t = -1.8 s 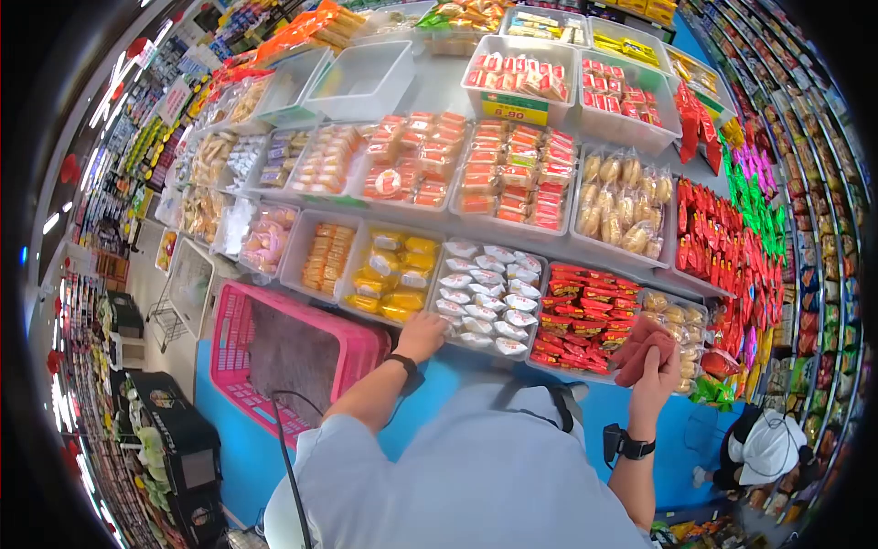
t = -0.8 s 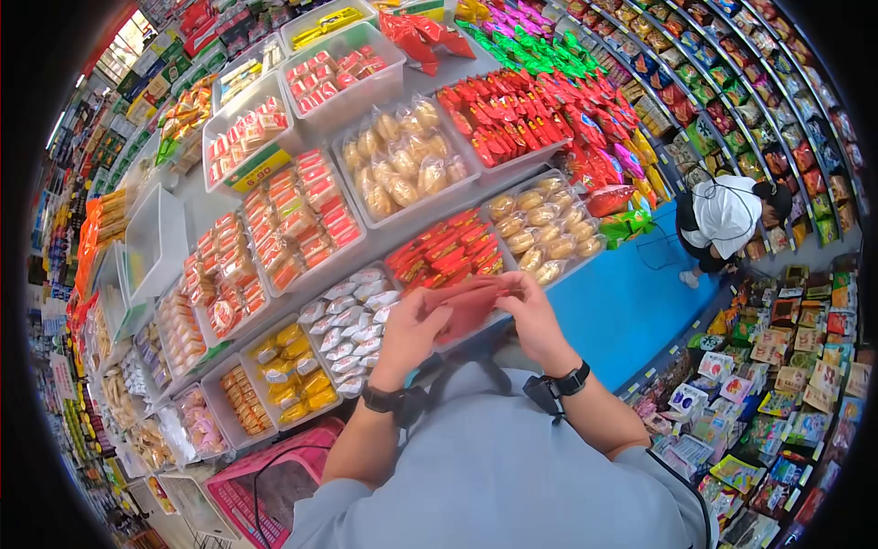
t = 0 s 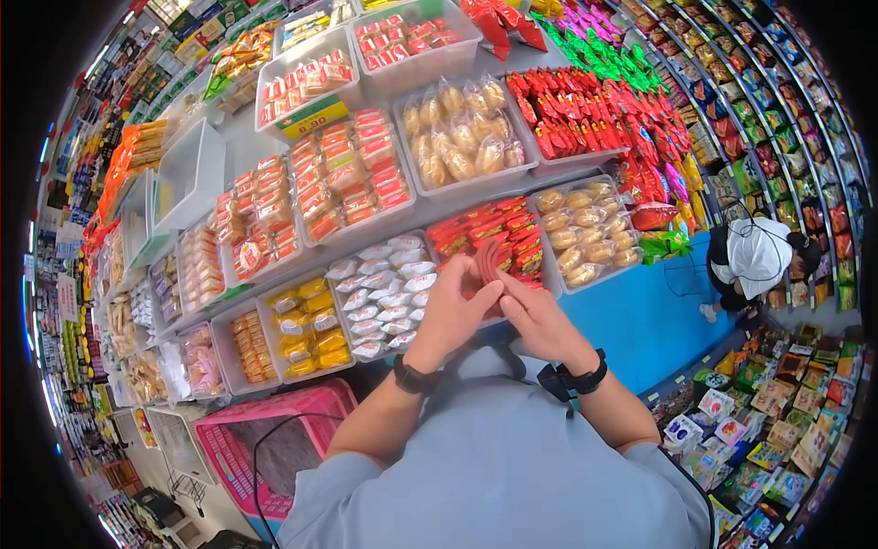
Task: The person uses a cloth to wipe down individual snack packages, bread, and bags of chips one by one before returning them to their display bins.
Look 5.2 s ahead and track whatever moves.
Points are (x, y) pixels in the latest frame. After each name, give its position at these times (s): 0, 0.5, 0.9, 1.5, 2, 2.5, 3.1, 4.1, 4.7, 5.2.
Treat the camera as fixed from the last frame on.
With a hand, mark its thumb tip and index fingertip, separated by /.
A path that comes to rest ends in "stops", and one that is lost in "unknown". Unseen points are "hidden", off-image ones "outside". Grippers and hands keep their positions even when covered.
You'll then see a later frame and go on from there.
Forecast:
dark red cloth: (490, 270) (497, 274) (511, 274) (520, 299) (493, 289) (517, 247) (552, 256) (617, 201) (639, 203) (646, 207)
left hand: (497, 284)/(485, 278) (452, 265)/(452, 258) (466, 282)/(463, 263) (462, 301)/(475, 290) (441, 259)/(459, 252) (535, 284)/(515, 231) (546, 242)/(543, 215) (605, 190)/(597, 176) (627, 188)/(620, 178) (634, 193)/(628, 182)
right hand: (503, 300)/(490, 266) (549, 256)/(531, 256) (555, 257)/(546, 248) (574, 257)/(565, 253) (533, 276)/(516, 265) (527, 265)/(512, 243) (695, 186)/(704, 166) (687, 234)/(685, 216) (689, 237)/(689, 225) (679, 213)/(675, 202)

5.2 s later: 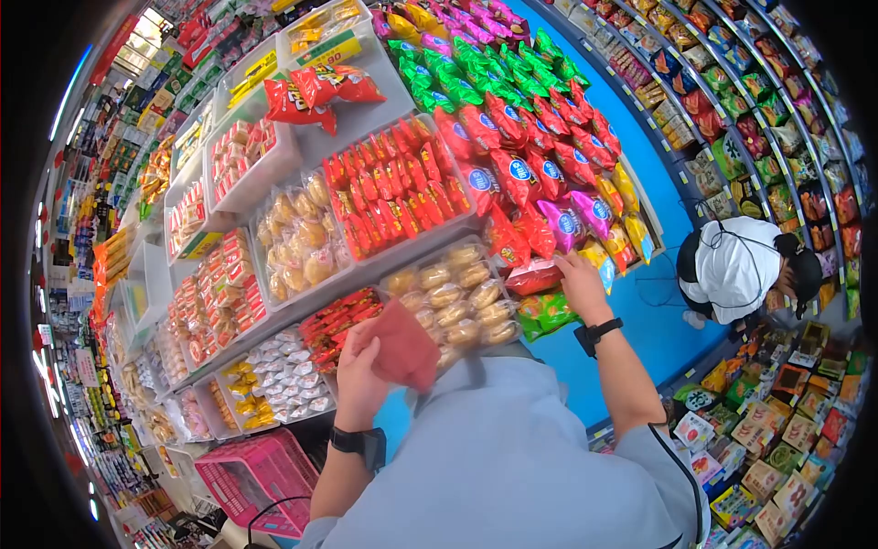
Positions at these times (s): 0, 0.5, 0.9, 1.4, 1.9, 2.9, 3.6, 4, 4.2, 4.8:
dark red cloth: (402, 346) (389, 345) (384, 327) (373, 318) (414, 288) (403, 258) (388, 261) (386, 266) (403, 285) (379, 300)
red chip bag with attached pink packet: (535, 276) (532, 276) (527, 229) (421, 275) (427, 255) (451, 254) (445, 269) (457, 271) (466, 262) (443, 258)
left hand: (376, 337)/(378, 319) (361, 335)/(366, 317) (351, 318)/(362, 295) (367, 301)/(403, 281) (383, 290)/(411, 268) (433, 304)/(405, 254) (433, 311)/(382, 249) (410, 310)/(370, 251) (423, 328)/(389, 272) (437, 346)/(370, 285)
right hand: (565, 277)/(558, 262) (564, 258)/(561, 253) (594, 230)/(587, 222) (459, 328)/(450, 319) (430, 323)/(421, 260) (423, 290)/(433, 230) (459, 302)/(444, 250) (520, 240)/(489, 220) (534, 228)/(506, 219) (507, 216)/(454, 205)

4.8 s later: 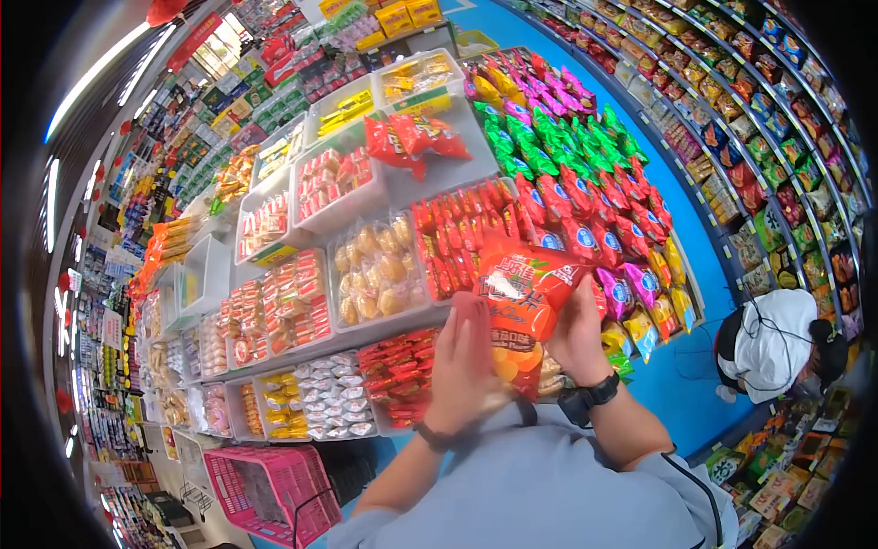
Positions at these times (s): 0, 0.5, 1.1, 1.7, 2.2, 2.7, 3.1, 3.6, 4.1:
dark red cloth: (473, 329) (481, 319) (462, 309) (449, 329) (465, 334) (438, 340) (418, 333) (430, 348) (485, 332)
red chip bag with attached pink packet: (524, 305) (520, 277) (496, 327) (512, 326) (521, 306) (503, 312) (530, 304) (500, 340) (514, 304)
left hand: (514, 376)/(470, 315) (505, 366)/(493, 317) (476, 344)/(450, 290) (461, 341)/(462, 303) (516, 385)/(471, 311) (468, 371)/(470, 351) (413, 342)/(406, 321) (431, 355)/(430, 324) (514, 378)/(512, 338)
right hand: (587, 273)/(545, 260) (523, 305)/(547, 265) (500, 365)/(507, 290) (541, 354)/(543, 278) (532, 329)/(564, 273) (528, 342)/(533, 303) (543, 342)/(542, 305) (500, 392)/(505, 322) (494, 363)/(505, 307)

